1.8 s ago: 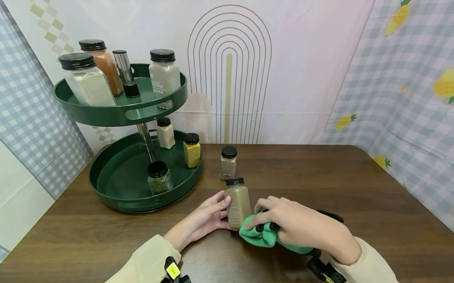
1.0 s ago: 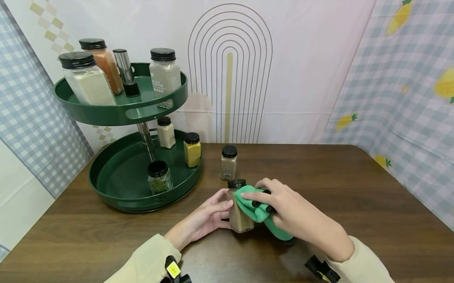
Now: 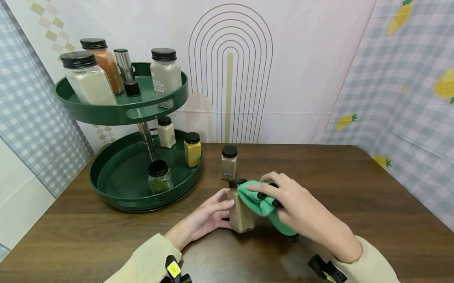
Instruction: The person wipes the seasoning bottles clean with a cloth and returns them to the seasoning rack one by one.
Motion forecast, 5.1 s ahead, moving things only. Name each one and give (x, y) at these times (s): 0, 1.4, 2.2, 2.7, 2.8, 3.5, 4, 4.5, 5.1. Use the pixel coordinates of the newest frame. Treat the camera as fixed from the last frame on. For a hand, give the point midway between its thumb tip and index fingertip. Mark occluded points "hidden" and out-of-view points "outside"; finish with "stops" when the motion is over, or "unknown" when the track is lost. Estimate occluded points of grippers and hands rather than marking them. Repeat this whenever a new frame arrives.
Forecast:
black-lidded glass jar of tan cumin powder: (240, 207) (239, 205) (239, 205) (238, 204) (238, 205) (233, 200) (236, 205) (236, 209) (234, 200)
green cleaning cloth: (262, 204) (264, 216) (258, 222) (266, 222) (267, 205) (257, 219) (263, 211) (251, 211) (265, 242)
right hand: (265, 193) (266, 206) (261, 214) (268, 211) (268, 195) (258, 209) (266, 203) (254, 205) (264, 229)

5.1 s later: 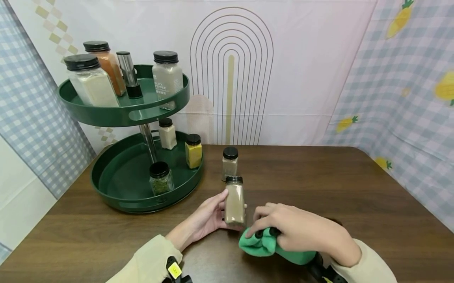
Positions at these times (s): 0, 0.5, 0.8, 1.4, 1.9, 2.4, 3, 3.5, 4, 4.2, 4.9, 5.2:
black-lidded glass jar of tan cumin powder: (235, 201) (238, 206) (242, 210) (238, 200) (242, 211) (238, 203) (240, 204) (241, 211) (239, 203) (239, 203) (240, 211) (239, 210)
green cleaning cloth: (265, 244) (261, 196) (251, 198) (258, 229) (256, 201) (255, 221) (267, 231) (257, 206) (257, 227) (255, 235) (258, 205) (255, 206)
right hand: (265, 230) (266, 186) (261, 194) (267, 222) (263, 194) (261, 215) (269, 220) (262, 195) (258, 220) (260, 229) (263, 192) (257, 196)

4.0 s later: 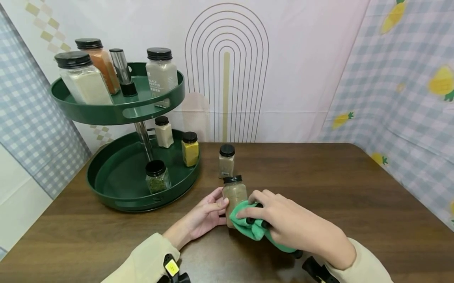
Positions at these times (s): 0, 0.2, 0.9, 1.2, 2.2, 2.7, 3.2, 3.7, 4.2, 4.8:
green cleaning cloth: (253, 224) (252, 232) (254, 202) (252, 203) (257, 196) (253, 199) (250, 223) (261, 214) (255, 199) (259, 233)
right hand: (254, 217) (256, 226) (259, 189) (254, 193) (262, 187) (258, 189) (252, 216) (264, 203) (260, 188) (260, 223)

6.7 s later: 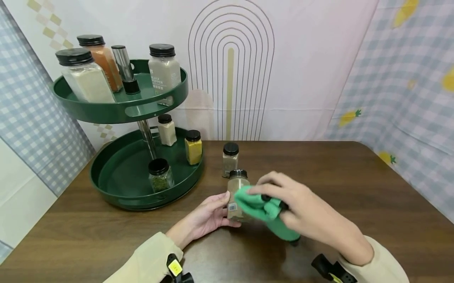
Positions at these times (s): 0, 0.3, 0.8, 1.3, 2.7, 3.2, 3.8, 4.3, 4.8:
black-lidded glass jar of tan cumin powder: (238, 194) (242, 207) (236, 199) (236, 194) (237, 200) (237, 198) (241, 208) (240, 199) (239, 198)
green cleaning cloth: (262, 208) (254, 192) (249, 206) (255, 226) (254, 212) (257, 241) (258, 201) (253, 221) (260, 230)
right hand: (267, 198) (263, 186) (255, 204) (259, 222) (253, 203) (259, 227) (264, 189) (256, 214) (259, 214)

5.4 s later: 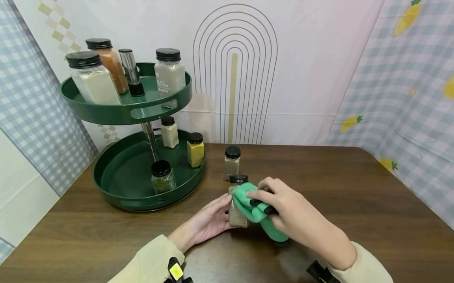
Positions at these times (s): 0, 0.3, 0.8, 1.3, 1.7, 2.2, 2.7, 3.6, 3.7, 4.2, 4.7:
black-lidded glass jar of tan cumin powder: (238, 203) (235, 196) (237, 196) (236, 199) (234, 193) (225, 192) stops
green cleaning cloth: (255, 208) (254, 226) (267, 194) (256, 210) (273, 219) (254, 208) (262, 208) (250, 208) (249, 209) (248, 216) (255, 213)
left hand: (239, 194) (236, 191) (236, 190) (236, 191) (232, 188) (229, 189) (230, 190) (233, 192) (233, 192) (229, 188) (229, 188)
right hand: (261, 200) (260, 220) (274, 182) (258, 198) (271, 206) (260, 200) (267, 204) (255, 206) (255, 207) (256, 214) (260, 205)

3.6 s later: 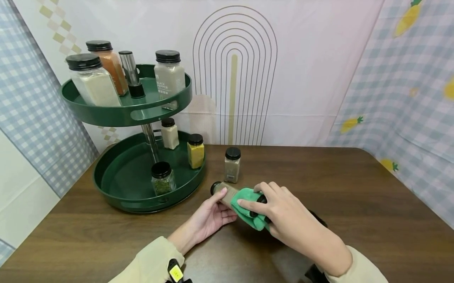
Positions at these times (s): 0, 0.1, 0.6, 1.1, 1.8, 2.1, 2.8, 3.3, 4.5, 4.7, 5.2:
green cleaning cloth: (250, 209) (249, 210) (248, 218) (255, 215) (245, 212) (255, 222) (255, 212) (258, 228) (259, 214) (267, 206) (250, 212)
left hand: (233, 194) (233, 193) (229, 189) (229, 189) (225, 186) (226, 187) (225, 187) (224, 186) (228, 189) stops
right hand: (255, 207) (256, 209) (256, 215) (260, 206) (253, 207) (261, 212) (257, 201) (260, 218) (264, 208) (271, 202) (254, 207)

